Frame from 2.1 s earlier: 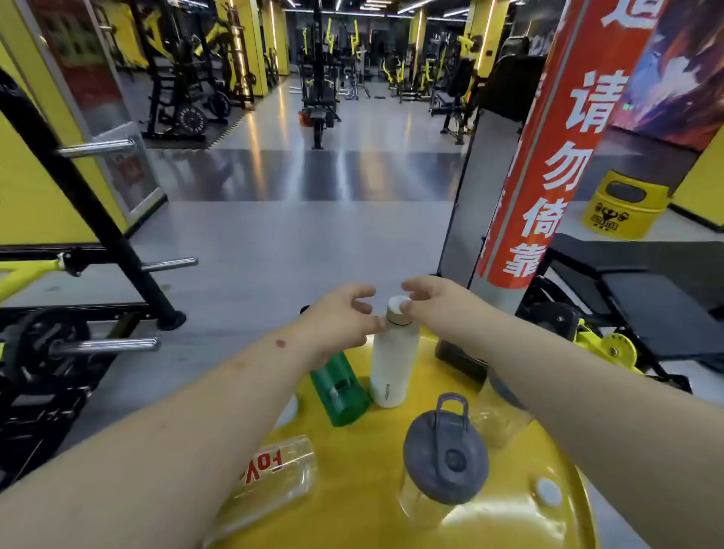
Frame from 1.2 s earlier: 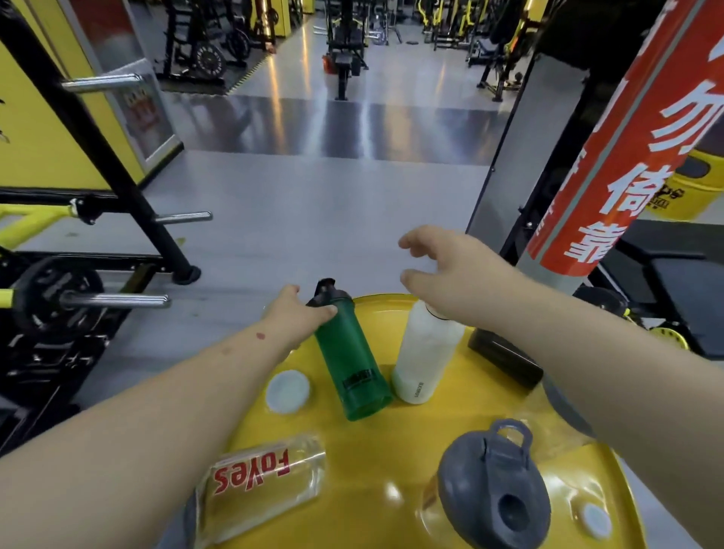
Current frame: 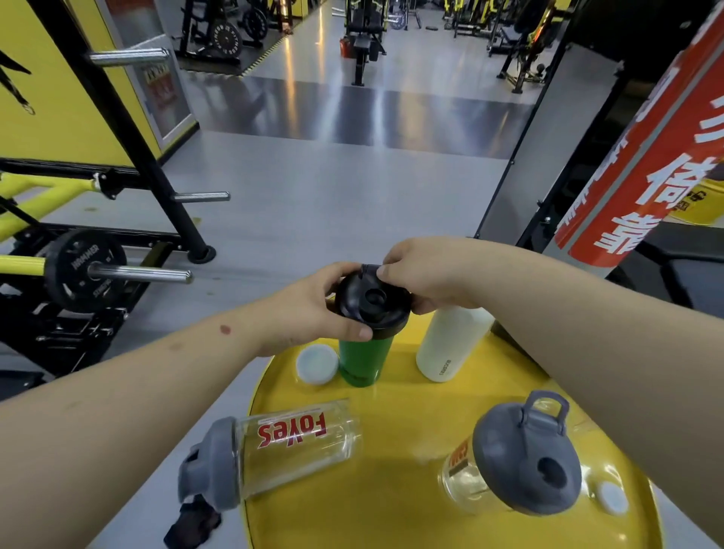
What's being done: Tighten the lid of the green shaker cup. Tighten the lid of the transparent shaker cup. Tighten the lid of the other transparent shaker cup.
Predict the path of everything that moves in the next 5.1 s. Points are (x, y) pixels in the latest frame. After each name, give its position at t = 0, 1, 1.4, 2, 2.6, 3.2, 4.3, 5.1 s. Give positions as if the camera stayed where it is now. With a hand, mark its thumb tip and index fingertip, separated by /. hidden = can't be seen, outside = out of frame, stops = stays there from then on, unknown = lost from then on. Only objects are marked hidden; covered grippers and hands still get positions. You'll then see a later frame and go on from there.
green shaker cup with black lid: (368, 333) (370, 325) (373, 308) stops
transparent shaker cup with gray lid: (271, 453) (271, 453) (287, 440) (324, 418) (363, 422) (371, 425) (356, 443) (356, 443)
transparent shaker cup with gray loop lid: (509, 462) (509, 462) (509, 462) (509, 462) (509, 462) (509, 462) (498, 455) (488, 453)
left hand: (369, 342)/(374, 275) (323, 372)/(319, 296) (236, 492)/(255, 396) (280, 463)/(305, 351) (375, 487)/(375, 366) (374, 505)/(377, 368) (502, 444)/(492, 406) (493, 439)/(496, 377)
right hand: (381, 270)/(385, 282) (371, 256)/(388, 257) (290, 392)/(310, 372) (302, 418)/(315, 394) (392, 425)/(386, 402) (379, 462)/(390, 423) (524, 387)/(526, 407) (518, 383)/(511, 396)

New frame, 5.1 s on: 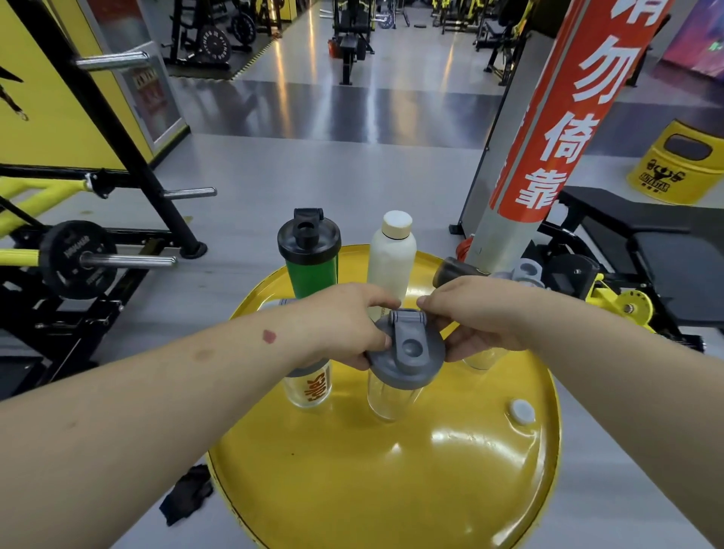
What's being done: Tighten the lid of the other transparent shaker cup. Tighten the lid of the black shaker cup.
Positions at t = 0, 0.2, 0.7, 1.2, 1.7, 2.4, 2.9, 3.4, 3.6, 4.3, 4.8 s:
white water bottle: (391, 263) (391, 263) (391, 263) (390, 270) (389, 244) stops
transparent shaker cup with gray loop lid: (503, 317) (503, 317) (503, 317) (503, 317) (503, 317) (505, 334) (509, 342) (513, 373) stops
black shaker cup: (456, 273) (456, 273) (456, 273) (456, 273) (456, 273) (456, 273) (456, 273) (456, 273) (456, 273) (456, 273) (473, 302)
left hand: (388, 339)/(400, 298) (389, 343)/(402, 303) (362, 279)/(373, 238) (364, 265)/(391, 241) (471, 278)/(479, 258) (486, 284)/(495, 284) (505, 323)/(504, 304) (505, 354)/(502, 317) (506, 361)/(503, 320) (475, 306)/(508, 295) (476, 272)/(493, 264)
right hand: (417, 301)/(418, 317) (417, 308)/(418, 321) (424, 249)/(426, 256) (415, 258)/(402, 249) (539, 223)/(527, 209) (515, 311)/(513, 312) (516, 298)/(515, 309) (515, 321)/(515, 334) (510, 310)/(521, 333) (517, 270)/(512, 292) (525, 257)/(518, 264)

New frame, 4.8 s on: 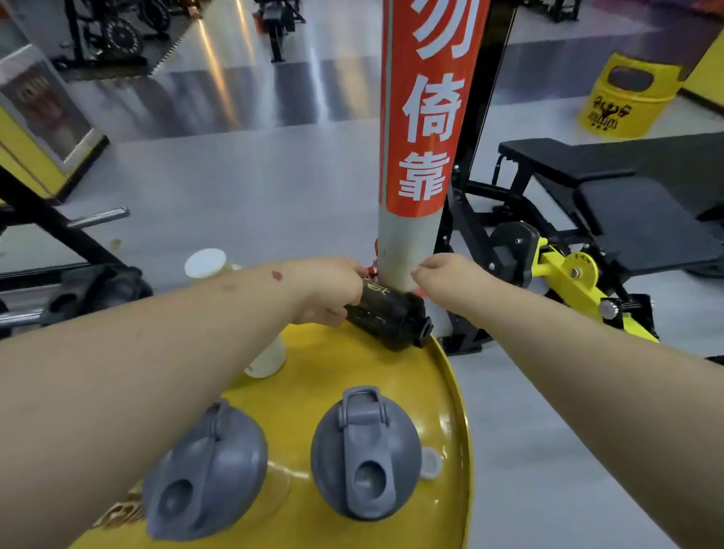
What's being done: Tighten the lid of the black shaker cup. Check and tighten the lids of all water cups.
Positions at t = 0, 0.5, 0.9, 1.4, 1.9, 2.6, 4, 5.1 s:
green shaker cup with black lid: (104, 294) (104, 294) (104, 294) (104, 294) (104, 294) (104, 294) (114, 343) (127, 336)
black shaker cup: (387, 314) (386, 328) (384, 324) (343, 324) (337, 331) (330, 324) (305, 313) (305, 313)
left hand: (349, 301)/(376, 282) (371, 300)/(369, 295) (367, 302)/(377, 305) (341, 285)/(350, 297) (315, 309)/(316, 318) (310, 310)/(307, 310) (24, 309)/(41, 291) (1, 413)/(31, 383)
right hand: (413, 267)/(414, 272) (387, 314)/(395, 315) (364, 319)/(380, 313) (337, 272)/(348, 286) (329, 285)/(346, 292) (330, 285)/(339, 282) (77, 299)/(97, 289) (127, 356)/(150, 343)

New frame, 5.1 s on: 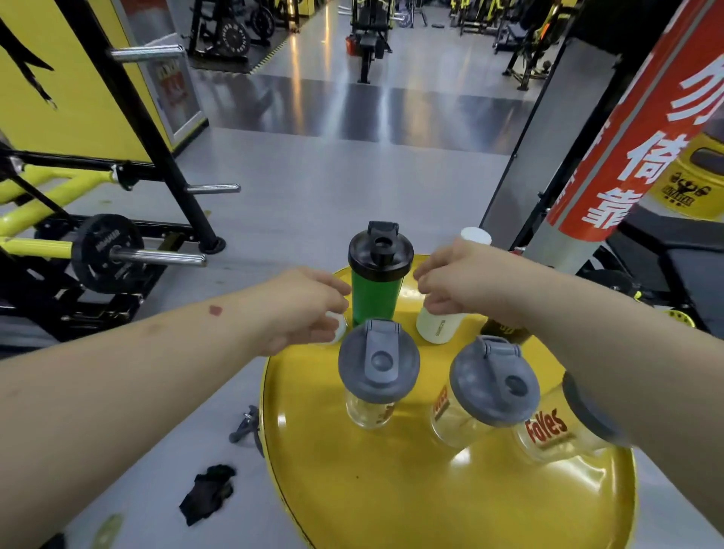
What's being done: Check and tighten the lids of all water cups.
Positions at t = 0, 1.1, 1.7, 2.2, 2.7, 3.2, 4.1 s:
transparent shaker cup with gray loop lid: (483, 394) (483, 394) (483, 398) (474, 388) (468, 382) (474, 376) (474, 384)
left hand: (345, 309)/(348, 295) (385, 323)/(354, 298) (540, 409)/(497, 356) (524, 402)/(499, 353) (463, 379)/(473, 340) (489, 386)/(486, 331) (473, 368)/(479, 320)
right hand: (426, 290)/(421, 287) (442, 302)/(439, 295) (520, 374)/(487, 354) (515, 372)/(493, 359) (506, 362)/(484, 349) (512, 361)/(493, 354) (526, 361)/(513, 358)

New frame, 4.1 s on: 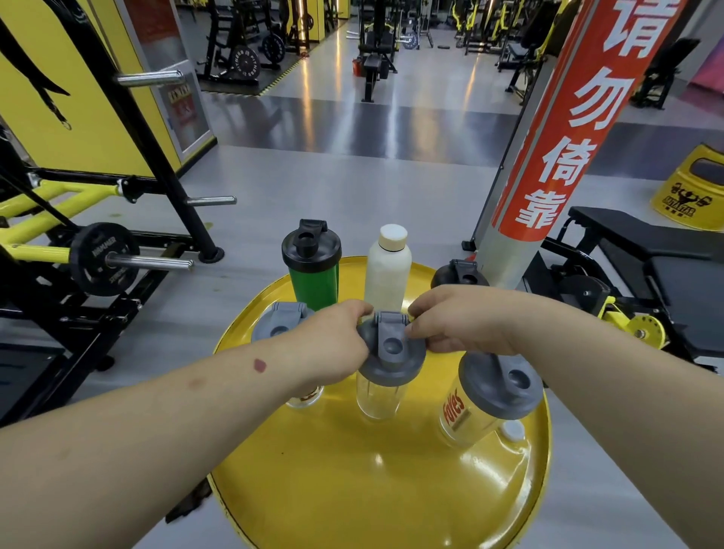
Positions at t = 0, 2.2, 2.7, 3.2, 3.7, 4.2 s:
black shaker cup: (458, 280) (458, 280) (462, 288) (465, 297) (456, 307) (456, 307)

